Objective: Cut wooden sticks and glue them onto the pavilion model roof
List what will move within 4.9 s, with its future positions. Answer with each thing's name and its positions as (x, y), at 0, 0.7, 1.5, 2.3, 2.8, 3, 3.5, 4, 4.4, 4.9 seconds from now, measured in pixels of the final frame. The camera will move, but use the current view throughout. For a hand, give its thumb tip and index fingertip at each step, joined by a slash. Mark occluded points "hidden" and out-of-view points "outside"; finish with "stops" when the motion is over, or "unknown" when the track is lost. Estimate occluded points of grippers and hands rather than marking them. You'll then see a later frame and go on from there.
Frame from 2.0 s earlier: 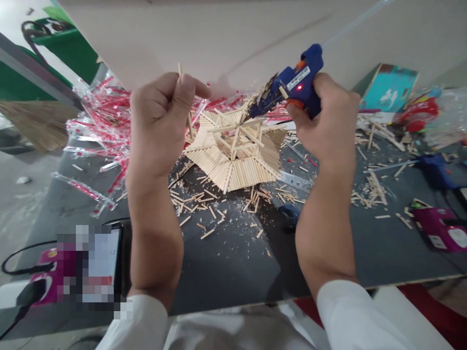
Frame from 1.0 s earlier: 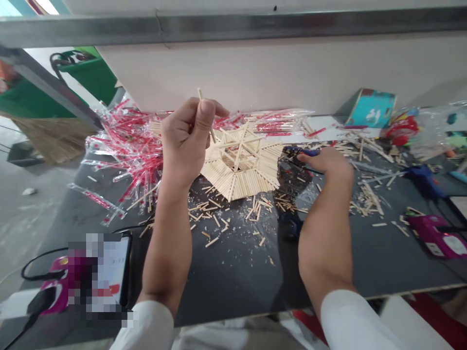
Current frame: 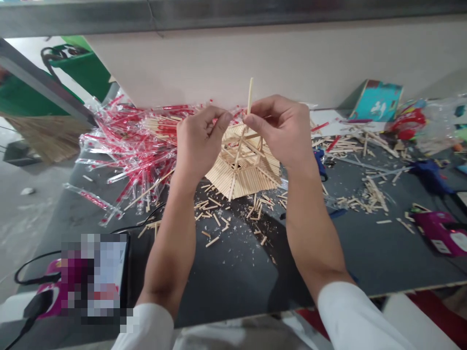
long wooden stick: (248, 111) (254, 105) (270, 98) (265, 101) (261, 97) (263, 95) (260, 98) (246, 116) stops
left hand: (234, 116)/(232, 123) (238, 128)/(237, 129) (264, 140)/(256, 137) (250, 138)/(246, 137) (247, 131)/(242, 133) (247, 129)/(241, 129) (244, 132)/(235, 133) (218, 121)/(218, 121) (233, 128)/(233, 126) (228, 133)/(235, 128)
right hand: (239, 117)/(248, 116) (249, 110)/(251, 111) (259, 105)/(269, 116) (253, 111)/(261, 118) (250, 104)/(258, 114) (250, 104)/(260, 116) (253, 99)/(254, 112) (243, 123)/(246, 123) (244, 125)/(248, 123) (239, 127)/(247, 125)

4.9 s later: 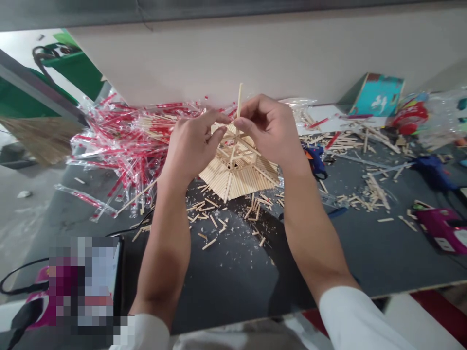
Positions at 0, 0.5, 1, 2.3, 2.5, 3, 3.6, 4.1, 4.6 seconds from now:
left hand: (221, 131)/(229, 125) (220, 133)/(228, 127) (222, 132)/(228, 128) (220, 131)/(229, 110) (221, 130)/(227, 100) (222, 132)/(227, 96) (223, 134)/(228, 101) (223, 133)/(232, 106) (225, 132)/(231, 108)

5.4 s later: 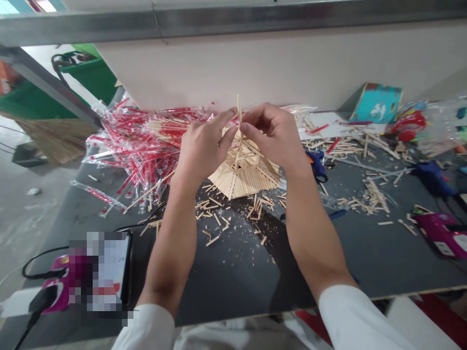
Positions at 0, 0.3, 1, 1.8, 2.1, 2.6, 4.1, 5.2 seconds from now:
left hand: (234, 131)/(237, 115) (239, 123)/(241, 117) (236, 125)/(241, 93) (237, 124)/(240, 94) (238, 126)/(240, 94) (240, 128)/(245, 94) (240, 126)/(244, 93) (234, 127)/(237, 99)

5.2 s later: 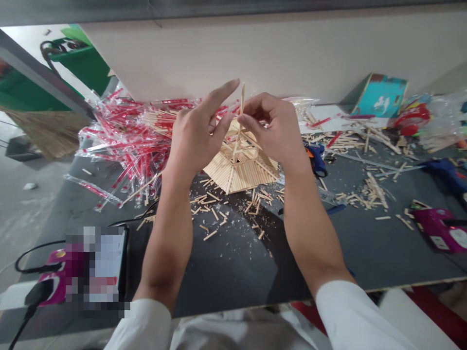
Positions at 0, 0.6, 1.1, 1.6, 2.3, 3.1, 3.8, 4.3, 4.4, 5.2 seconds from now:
left hand: (231, 117)/(234, 87) (233, 120)/(234, 101) (235, 120)/(237, 107) (236, 121)/(237, 108) (234, 120)/(235, 107) (237, 124)/(236, 101) (233, 125)/(238, 97) (234, 126)/(239, 101) (232, 126)/(236, 99) (234, 124)/(236, 99)
right hand: (237, 116)/(241, 120) (237, 116)/(242, 120) (235, 116)/(241, 119) (234, 119)/(242, 121) (237, 120)/(240, 120) (242, 115)/(240, 115) (256, 99)/(250, 72) (259, 100)/(239, 76) stops

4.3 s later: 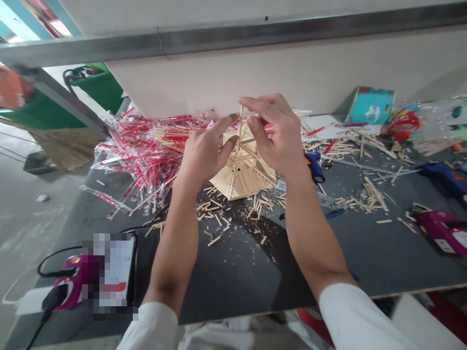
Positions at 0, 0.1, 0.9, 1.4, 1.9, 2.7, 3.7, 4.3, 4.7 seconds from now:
right hand: (253, 119)/(236, 101) (252, 120)/(236, 101) (252, 120)/(236, 99) (254, 120)/(239, 98) (253, 120)/(237, 101) (254, 121)/(237, 99) (253, 122)/(237, 101) (254, 121)/(237, 99) (257, 119)/(240, 93)

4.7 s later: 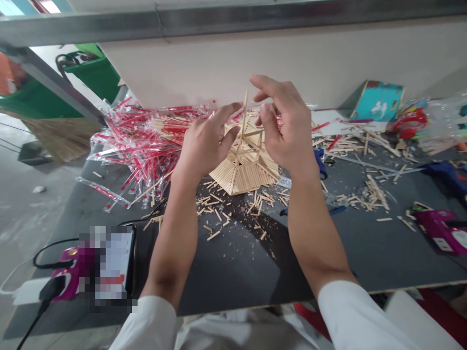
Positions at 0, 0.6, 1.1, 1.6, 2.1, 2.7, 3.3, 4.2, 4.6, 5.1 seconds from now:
right hand: (264, 107)/(247, 78) (261, 110)/(244, 86) (264, 110)/(247, 76) (264, 108)/(245, 79) (263, 110)/(242, 88) (262, 111)/(243, 86) (263, 110)/(246, 84) (264, 110)/(246, 81) (262, 111)/(244, 84) (268, 108)/(247, 80)

